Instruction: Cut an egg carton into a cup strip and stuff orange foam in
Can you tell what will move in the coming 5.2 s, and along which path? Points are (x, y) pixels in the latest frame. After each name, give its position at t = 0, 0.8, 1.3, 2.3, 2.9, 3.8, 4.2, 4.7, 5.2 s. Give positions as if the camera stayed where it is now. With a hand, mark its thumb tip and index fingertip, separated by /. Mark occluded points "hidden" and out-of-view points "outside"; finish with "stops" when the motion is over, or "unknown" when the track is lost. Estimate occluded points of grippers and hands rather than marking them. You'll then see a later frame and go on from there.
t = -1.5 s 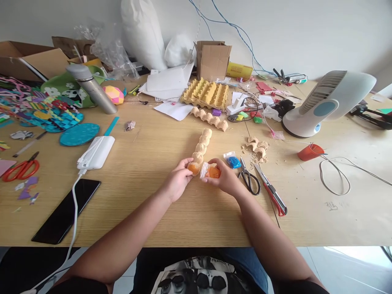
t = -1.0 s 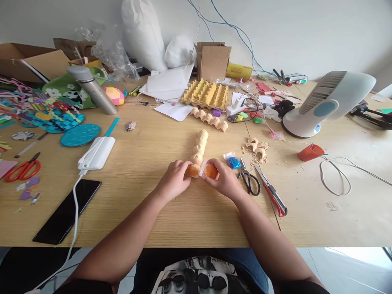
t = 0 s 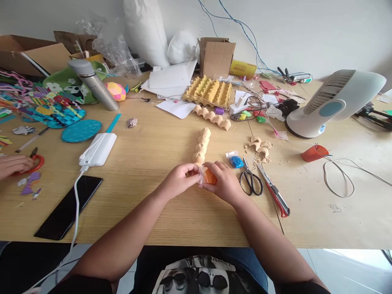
small plastic bag of orange foam clay: (208, 176) (208, 176) (208, 174) (208, 177) (216, 168) (223, 172) (225, 174) (231, 170) (231, 170)
left hand: (202, 175)/(201, 177) (201, 174)/(198, 175) (201, 173)/(202, 174) (203, 172)/(203, 176) (192, 157)/(191, 156) (207, 175)/(210, 173) (193, 159)/(198, 160) (189, 160)/(188, 168) (198, 168)/(199, 168)
right hand: (199, 183)/(202, 167) (200, 181)/(202, 167) (200, 179)/(203, 169) (198, 181)/(197, 160) (210, 168)/(211, 167) (202, 179)/(197, 171) (211, 170)/(210, 171) (205, 171)/(206, 176) (209, 165)/(210, 170)

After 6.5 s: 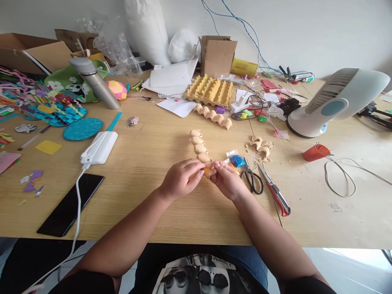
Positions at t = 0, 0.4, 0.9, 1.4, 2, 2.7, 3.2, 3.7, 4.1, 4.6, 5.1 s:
beige egg carton strip with orange tip: (201, 152) (201, 152) (198, 145) (200, 143) (207, 146) (203, 143) (203, 145) (203, 146) (202, 146) (200, 144) (199, 143)
left hand: (201, 171)/(207, 169) (199, 166)/(202, 161) (198, 157)/(204, 162) (199, 159)/(204, 163) (202, 163)/(209, 167) (200, 164)/(208, 167) (201, 163)/(206, 166) (200, 162)/(208, 167) (199, 161)/(205, 166) (196, 160)/(203, 164) (196, 159)/(202, 161)
right hand: (214, 162)/(214, 169) (217, 160)/(216, 166) (214, 165)/(211, 172) (211, 170)/(212, 170) (207, 172)/(210, 173) (209, 172)/(216, 174) (209, 173)/(214, 173) (217, 171)/(206, 171) (207, 178)/(205, 175) (214, 171)/(213, 176) (218, 165)/(219, 163)

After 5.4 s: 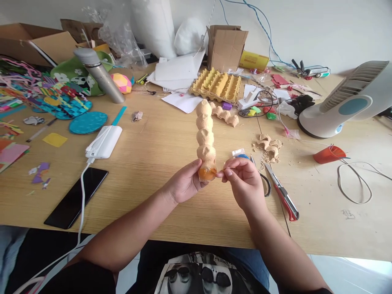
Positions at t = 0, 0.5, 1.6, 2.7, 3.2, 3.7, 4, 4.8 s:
beige egg carton strip with orange tip: (206, 140) (209, 141) (213, 145) (218, 146) (218, 145) (218, 146) (218, 146) (218, 142)
left hand: (202, 158)/(211, 163) (210, 163)/(214, 167) (205, 160)/(212, 162) (208, 168)/(215, 161) (207, 167)/(215, 160) (209, 167)/(215, 160) (209, 168)/(213, 159) (211, 179)/(211, 160)
right hand: (224, 169)/(229, 169) (214, 175)/(214, 176) (216, 170)/(215, 160) (211, 177)/(213, 160) (209, 181)/(213, 160) (212, 175)/(214, 160) (209, 182)/(214, 160) (216, 177)/(217, 162)

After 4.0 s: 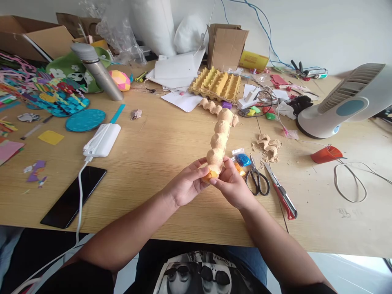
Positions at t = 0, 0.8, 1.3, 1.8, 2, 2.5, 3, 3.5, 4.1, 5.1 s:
left hand: (210, 167)/(213, 158) (212, 178)/(212, 159) (211, 173)/(211, 155) (214, 172)/(209, 157) (213, 169)/(209, 158) (213, 173)/(212, 155) (213, 172)/(205, 155) (209, 165)/(205, 157) (209, 166)/(206, 155) (204, 159)/(205, 155)
right hand: (210, 180)/(214, 159) (217, 176)/(217, 161) (225, 172)/(218, 158) (216, 174)/(215, 158) (217, 174)/(214, 159) (223, 168)/(217, 156) (222, 170)/(217, 159) (222, 170)/(219, 158) (220, 170)/(215, 159) (213, 179)/(215, 157)

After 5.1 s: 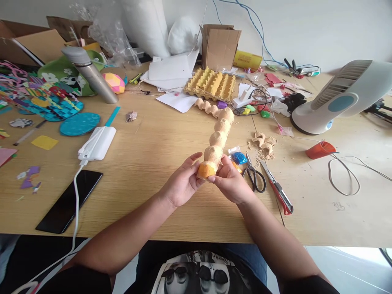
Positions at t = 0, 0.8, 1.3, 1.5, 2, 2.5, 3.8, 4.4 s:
left hand: (199, 159)/(201, 155) (210, 173)/(200, 151) (208, 172)/(200, 151) (209, 172)/(200, 152) (206, 170)/(201, 153) (208, 171)/(200, 151) (208, 173)/(210, 158) (211, 182)/(210, 155)
right hand: (208, 178)/(210, 156) (214, 168)/(212, 157) (215, 167)/(212, 158) (211, 171)/(210, 158) (208, 176)/(209, 157) (211, 169)/(211, 157) (216, 180)/(209, 164) (212, 180)/(209, 164)

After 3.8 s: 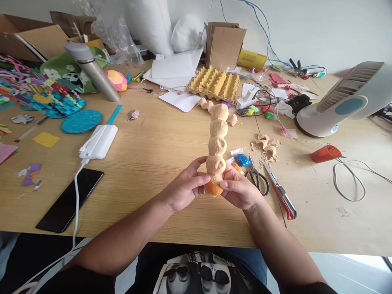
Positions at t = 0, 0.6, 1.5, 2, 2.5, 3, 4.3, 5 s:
left hand: (211, 176)/(213, 160) (214, 185)/(213, 157) (211, 183)/(213, 159) (210, 174)/(210, 160) (212, 182)/(212, 163) (211, 181)/(213, 162) (214, 184)/(211, 161) (212, 179)/(211, 162)

